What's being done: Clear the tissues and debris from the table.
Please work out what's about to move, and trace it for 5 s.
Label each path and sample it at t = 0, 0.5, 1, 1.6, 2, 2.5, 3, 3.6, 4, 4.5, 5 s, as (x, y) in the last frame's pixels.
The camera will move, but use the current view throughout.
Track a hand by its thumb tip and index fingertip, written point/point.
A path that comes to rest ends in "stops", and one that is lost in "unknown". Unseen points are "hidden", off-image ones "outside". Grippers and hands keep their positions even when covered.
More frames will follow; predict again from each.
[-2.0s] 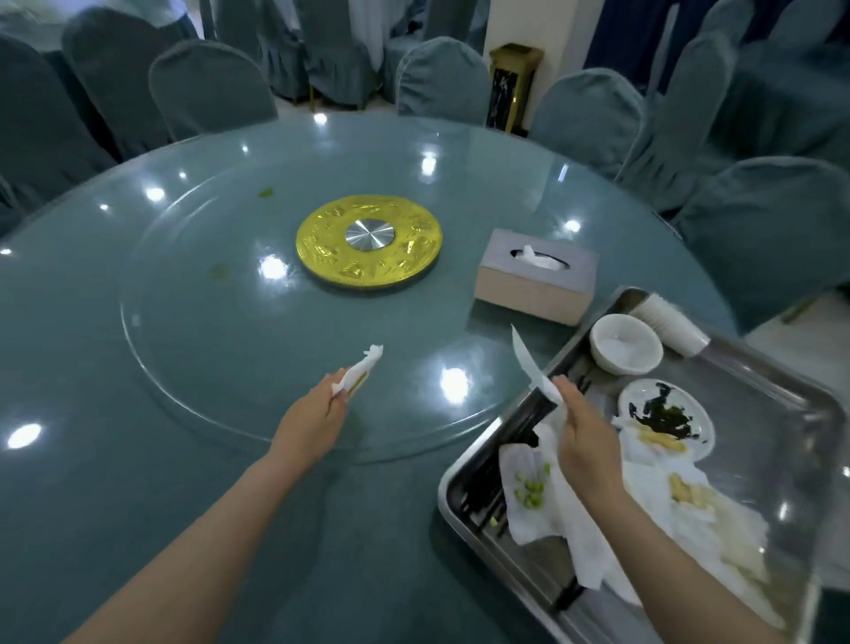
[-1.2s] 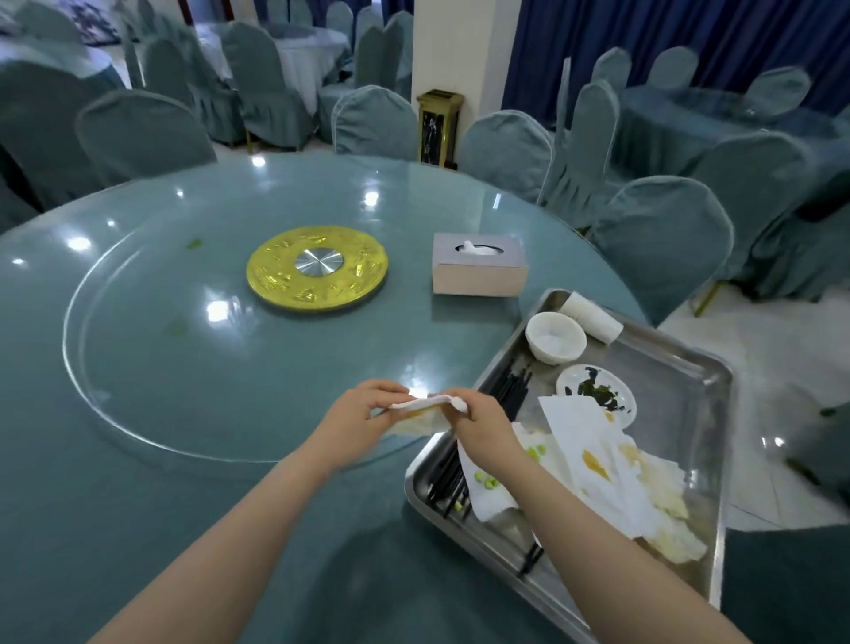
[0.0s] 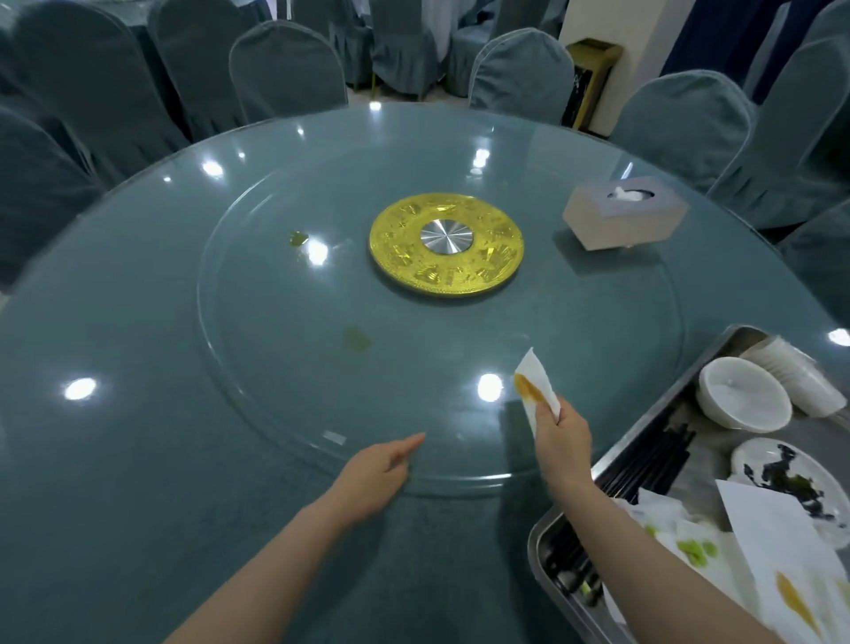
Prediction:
stained folded white tissue: (535, 389) (535, 369) (457, 350) (497, 343) (426, 345) (396, 430) (444, 457) (533, 446) (633, 358) (594, 340) (473, 418)
left hand: (400, 460)/(422, 428) (306, 389)/(265, 356) (290, 372)/(252, 338) (320, 393)/(274, 343) (360, 426)/(299, 366) (314, 481)/(300, 417) (368, 461)/(375, 428) (452, 416)/(460, 421) (440, 426)/(402, 360) (428, 424)/(417, 377) (376, 472)/(368, 422)
right hand: (541, 405)/(525, 406) (522, 382)/(528, 363) (446, 366)/(446, 345) (500, 351)/(499, 339) (411, 354)/(419, 337) (389, 451)/(379, 427) (468, 414)/(452, 424) (542, 447)/(537, 437) (646, 369)/(654, 347) (583, 373)/(573, 344) (489, 456)/(459, 430)

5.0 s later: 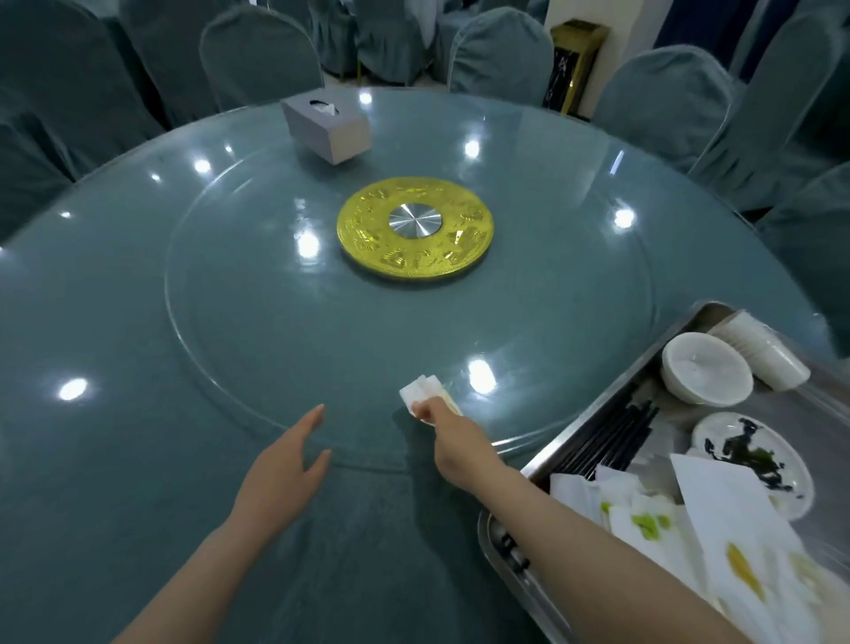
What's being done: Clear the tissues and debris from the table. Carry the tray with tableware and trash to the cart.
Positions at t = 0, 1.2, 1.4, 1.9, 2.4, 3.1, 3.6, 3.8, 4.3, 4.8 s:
stained folded white tissue: (429, 398) outside stops
steel tray with tableware and trash: (704, 505) (704, 505) (657, 529) (686, 557) (705, 559) outside hidden hidden hidden hidden
left hand: (326, 453)/(320, 404) (664, 570)/(670, 511) (674, 573)/(675, 519) (632, 458)/(638, 423) (640, 442)/(651, 403) outside unknown
right hand: (446, 436)/(417, 412) outside outside outside outside unknown

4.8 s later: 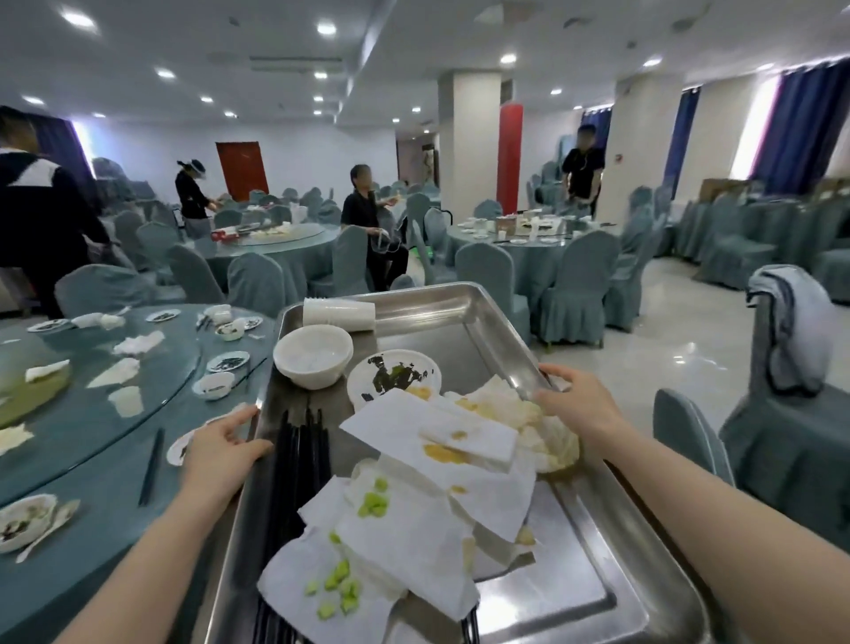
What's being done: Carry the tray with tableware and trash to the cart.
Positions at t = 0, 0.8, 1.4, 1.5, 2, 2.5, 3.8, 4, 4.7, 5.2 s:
steel tray with tableware and trash: (428, 458) (496, 317) (478, 269) (476, 264) (452, 251) (421, 244) (312, 233) (293, 234) (231, 238) (193, 243)
left hand: (269, 447)/(260, 408) (424, 301)/(417, 286) (425, 263)/(421, 253) (427, 259)/(421, 250) (417, 252)/(408, 245) (392, 246)/(383, 240) (295, 238)/(285, 234) (276, 239)/(266, 235) (220, 242)/(209, 238) (188, 245)/(177, 242)
right hand: (531, 393)/(535, 365) (546, 289)/(554, 279) (515, 251)/(515, 242) (511, 247)/(510, 239) (468, 235)/(466, 230) (432, 231)/(429, 226) (315, 222)/(310, 220) (294, 223)/(289, 221) (224, 229)/(218, 228) (179, 236)/(175, 236)

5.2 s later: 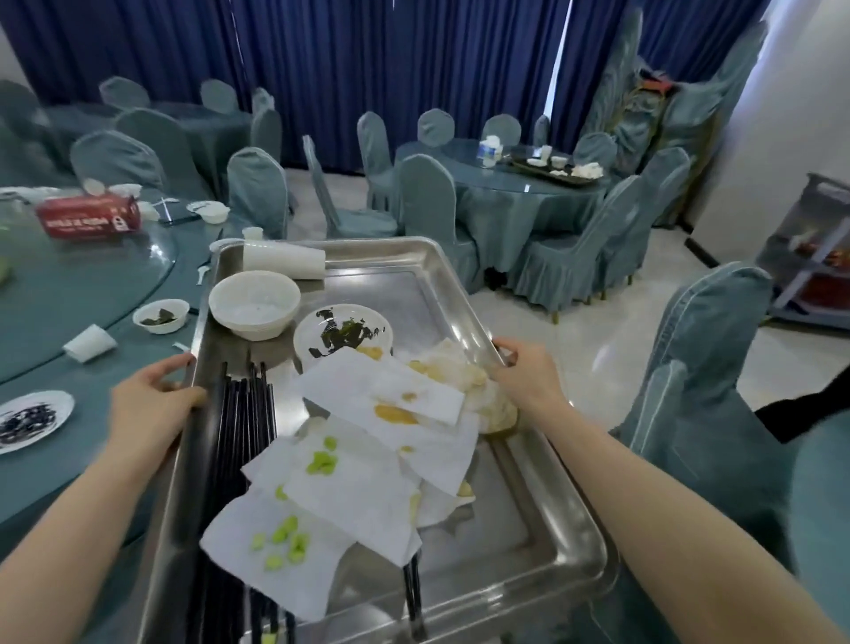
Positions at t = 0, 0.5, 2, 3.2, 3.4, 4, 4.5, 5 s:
steel tray with tableware and trash: (365, 418) (380, 308) (607, 200) (779, 189) (810, 189) outside outside outside
left hand: (202, 398)/(197, 353) (263, 297)/(245, 269) (554, 180)/(552, 169) (741, 167)/(746, 157) (773, 168)/(776, 155) outside outside outside
right hand: (485, 356)/(480, 344) (452, 267)/(451, 254) (663, 189)/(671, 183) (836, 184)/outside outside outside outside outside

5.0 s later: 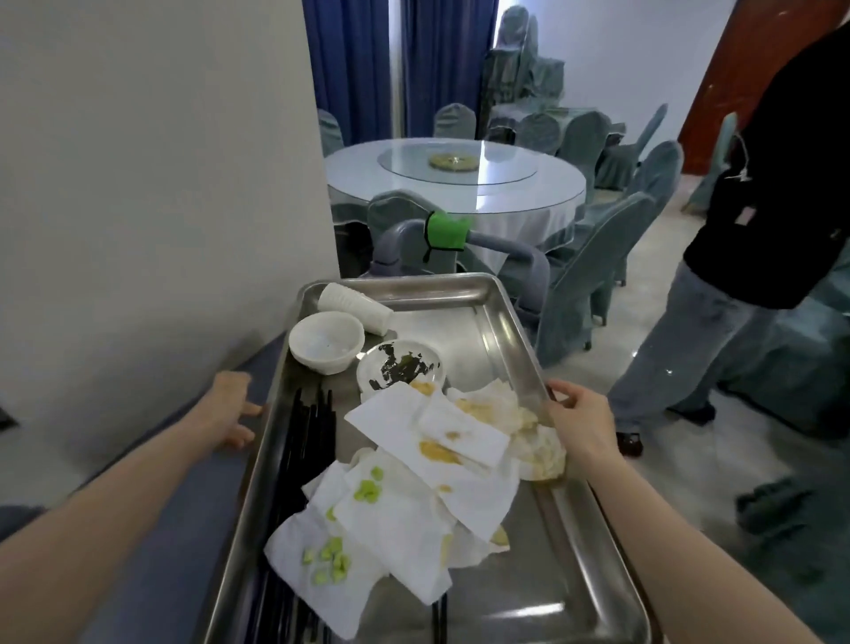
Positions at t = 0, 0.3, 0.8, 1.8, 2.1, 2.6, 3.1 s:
steel tray with tableware and trash: (418, 451) (404, 416) (393, 408) (326, 448) (287, 464) (295, 468) (348, 429)
left hand: (243, 376)/(247, 379) (253, 363)/(255, 370) (260, 354)/(258, 359) (144, 495)/(158, 473) (93, 545)/(115, 518) (218, 494)/(236, 475) (357, 539)/(358, 527)
right hand: (538, 398)/(544, 381) (504, 371)/(508, 358) (496, 366)/(504, 354) (432, 472)/(437, 464) (389, 457)/(397, 492) (418, 454)/(425, 471) (432, 425)/(429, 425)

